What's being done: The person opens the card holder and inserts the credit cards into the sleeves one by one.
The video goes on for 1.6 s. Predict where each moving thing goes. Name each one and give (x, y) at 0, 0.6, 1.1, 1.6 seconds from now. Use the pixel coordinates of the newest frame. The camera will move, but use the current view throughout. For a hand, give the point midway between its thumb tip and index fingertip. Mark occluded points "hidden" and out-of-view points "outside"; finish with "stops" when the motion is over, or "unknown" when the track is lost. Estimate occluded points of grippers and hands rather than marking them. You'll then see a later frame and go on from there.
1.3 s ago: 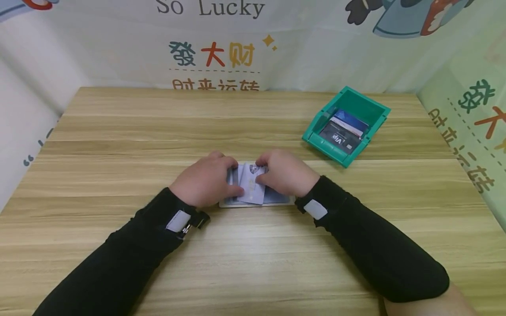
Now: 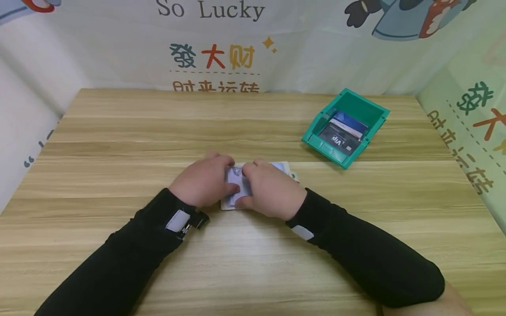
left hand: (231, 174) (231, 167) (244, 165) (243, 180)
right hand: (239, 188) (262, 183) (254, 181) unknown

